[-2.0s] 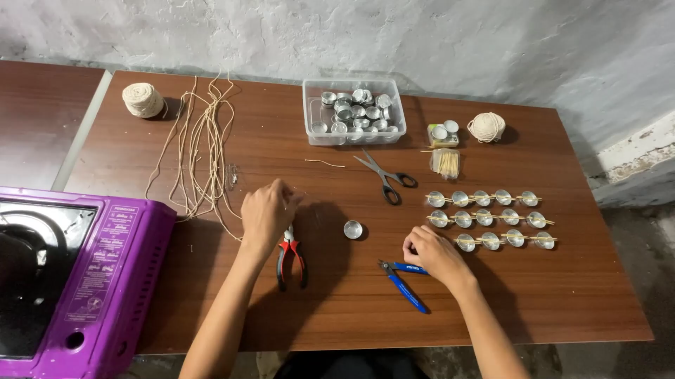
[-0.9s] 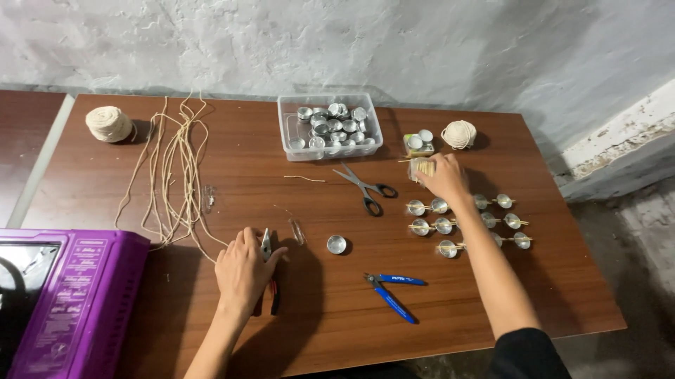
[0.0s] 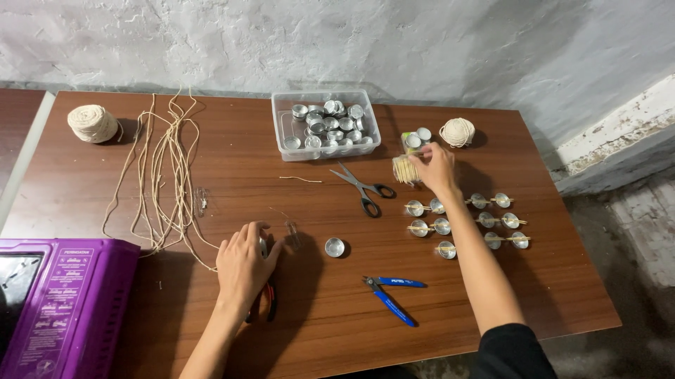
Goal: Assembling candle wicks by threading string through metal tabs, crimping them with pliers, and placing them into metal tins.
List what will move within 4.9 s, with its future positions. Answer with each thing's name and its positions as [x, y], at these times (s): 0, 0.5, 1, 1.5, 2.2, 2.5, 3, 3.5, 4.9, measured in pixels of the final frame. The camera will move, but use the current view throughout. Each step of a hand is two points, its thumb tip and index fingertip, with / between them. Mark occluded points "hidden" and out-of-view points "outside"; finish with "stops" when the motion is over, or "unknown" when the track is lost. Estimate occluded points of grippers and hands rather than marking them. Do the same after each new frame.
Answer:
wooden toothpicks: hidden hidden hidden hidden [379, 217] [390, 232] stops
left hand: [280, 244]/[264, 228] [281, 244]/[266, 228] [283, 246]/[269, 229] [284, 245]/[271, 230] [283, 245]/[272, 230] [284, 247]/[274, 231] [283, 250]/[275, 233] [283, 249]/[276, 234] [291, 253]/[283, 240]
right hand: [409, 158]/[420, 152] [411, 183]/[408, 183] [408, 184]/[405, 182] [406, 176]/[408, 180] [386, 220]/[388, 219] [400, 183]/[400, 181] [400, 182]/[397, 178] [396, 181]/[396, 176] [392, 247]/[397, 254]

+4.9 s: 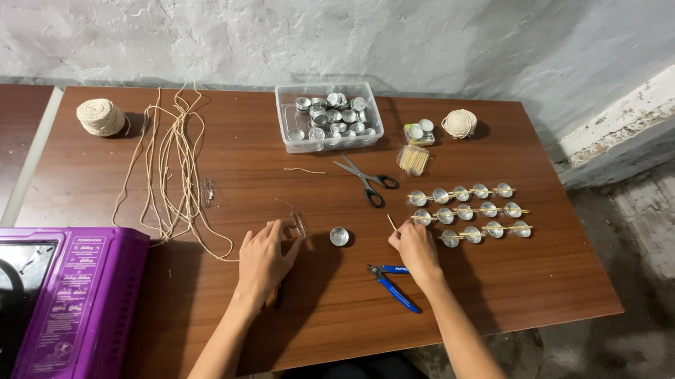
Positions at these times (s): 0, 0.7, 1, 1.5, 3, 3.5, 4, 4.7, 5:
wooden toothpicks: [393, 225] [382, 230] [368, 218] [354, 218] [339, 213] [349, 221] [353, 223] [346, 219] [346, 218]
left hand: [298, 241]/[290, 229] [366, 243]/[362, 227] [371, 232]/[366, 220] [356, 222]/[353, 213] [343, 219]/[341, 211] [353, 229]/[353, 219] [356, 228]/[357, 219] [351, 220]/[352, 213] [351, 218]/[352, 211]
right hand: [396, 236]/[401, 243] [378, 231]/[379, 232] [362, 217]/[364, 219] [356, 226]/[355, 220] [383, 245]/[387, 245] [365, 237]/[367, 236] [363, 231]/[364, 226] [369, 220]/[368, 221] [377, 218]/[374, 222]

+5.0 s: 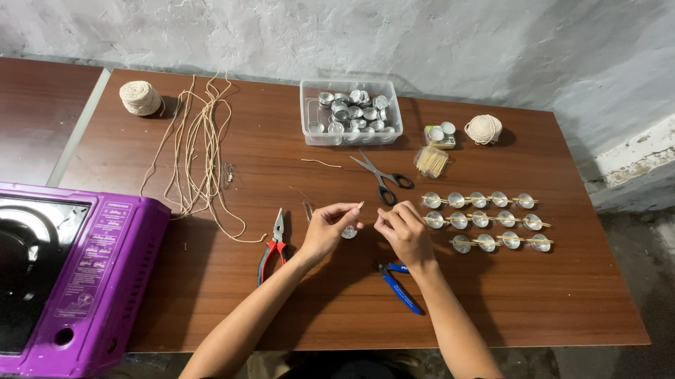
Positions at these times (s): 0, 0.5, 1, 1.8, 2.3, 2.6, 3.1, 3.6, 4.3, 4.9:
wooden toothpicks: [355, 211] [357, 213] [360, 216] [363, 219] [363, 216] [364, 215] [365, 218] [362, 218] [361, 218] [366, 223]
left hand: [359, 210]/[362, 204] [363, 213]/[364, 208] [367, 220]/[359, 208] [366, 221]/[361, 212] [365, 221]/[362, 215] [367, 221]/[367, 215] [365, 219]/[367, 214] [364, 218]/[364, 214] [363, 218]/[365, 216] [367, 222]/[371, 225]
right hand: [385, 212]/[382, 215] [361, 215]/[362, 215] [362, 218]/[363, 217] [370, 221]/[367, 220] [365, 216]/[366, 215] [366, 216]/[365, 217] [367, 218]/[364, 219] [364, 218]/[362, 220] [366, 216]/[366, 218] [372, 224]/[370, 224]

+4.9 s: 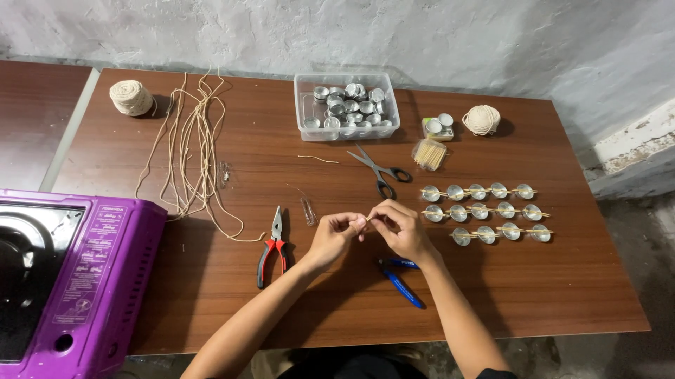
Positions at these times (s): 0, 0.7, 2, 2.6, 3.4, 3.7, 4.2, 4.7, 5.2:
wooden toothpicks: [365, 219] [364, 223] [352, 207] [356, 222] [356, 211] [356, 224] [362, 221] [359, 229] [350, 217]
left hand: [365, 217]/[370, 221] [366, 229]/[366, 229] [349, 208]/[348, 208] [356, 225]/[355, 225] [355, 212]/[357, 213] [359, 226]/[357, 228] [362, 221]/[362, 224] [363, 236]/[362, 237] [349, 221]/[349, 221]
right hand: [371, 219]/[369, 219] [367, 219]/[374, 217] [358, 212]/[362, 213] [357, 216]/[366, 214] [363, 213]/[364, 217] [363, 223]/[363, 228] [366, 222]/[366, 231] [363, 230]/[369, 233] [361, 213]/[361, 219]

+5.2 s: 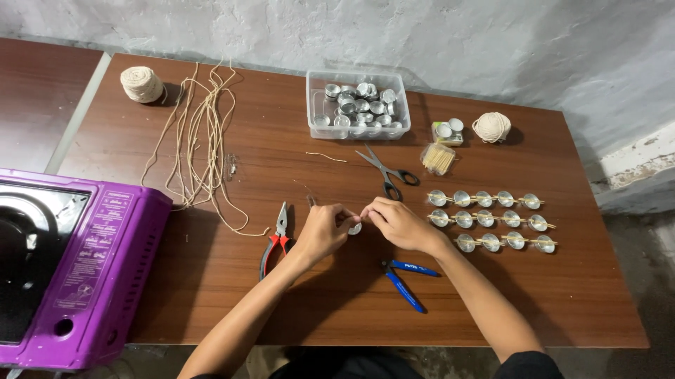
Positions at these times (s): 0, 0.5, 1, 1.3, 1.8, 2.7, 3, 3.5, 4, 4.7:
wooden toothpicks: [358, 217] [359, 215] [365, 211] [368, 209] [372, 211] [358, 204] stops
left hand: [357, 221]/[356, 221] [359, 218]/[359, 218] [364, 215]/[366, 206] [356, 206]/[360, 206] [363, 218]/[363, 212] [357, 211]/[353, 207] [354, 209]/[353, 204] [359, 204]/[358, 199] [357, 206]/[359, 200] [357, 212]/[356, 204]
right hand: [370, 213]/[369, 219] [363, 216]/[363, 214] [375, 208]/[374, 208] [381, 204]/[380, 206] [381, 207]/[384, 193] [362, 206]/[366, 194] stops

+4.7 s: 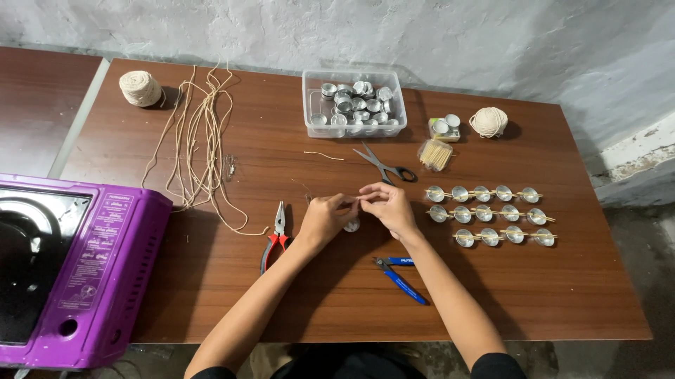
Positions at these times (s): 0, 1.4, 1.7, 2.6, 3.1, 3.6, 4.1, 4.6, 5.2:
wooden toothpicks: [356, 200] [358, 202] [358, 197] [338, 231] [341, 231] [351, 215] [354, 203] [361, 187] [362, 192]
red and black needle-nose pliers: [278, 239] [278, 239] [279, 240] [281, 244] [329, 226] [351, 210] [416, 183] [401, 208] [401, 207]
left hand: [356, 208]/[354, 200] [360, 210]/[357, 204] [361, 202]/[360, 193] [295, 264]/[268, 246] [342, 239]/[340, 221] [350, 226]/[351, 224] [354, 191]/[357, 197] [361, 191]/[366, 184] [365, 197]/[368, 192]
right hand: [359, 204]/[360, 190] [360, 203]/[363, 196] [359, 203]/[361, 190] [337, 236]/[339, 217] [337, 236]/[341, 217] [360, 217]/[347, 191] [408, 189]/[409, 179] [392, 214]/[401, 203] [394, 211]/[405, 219]

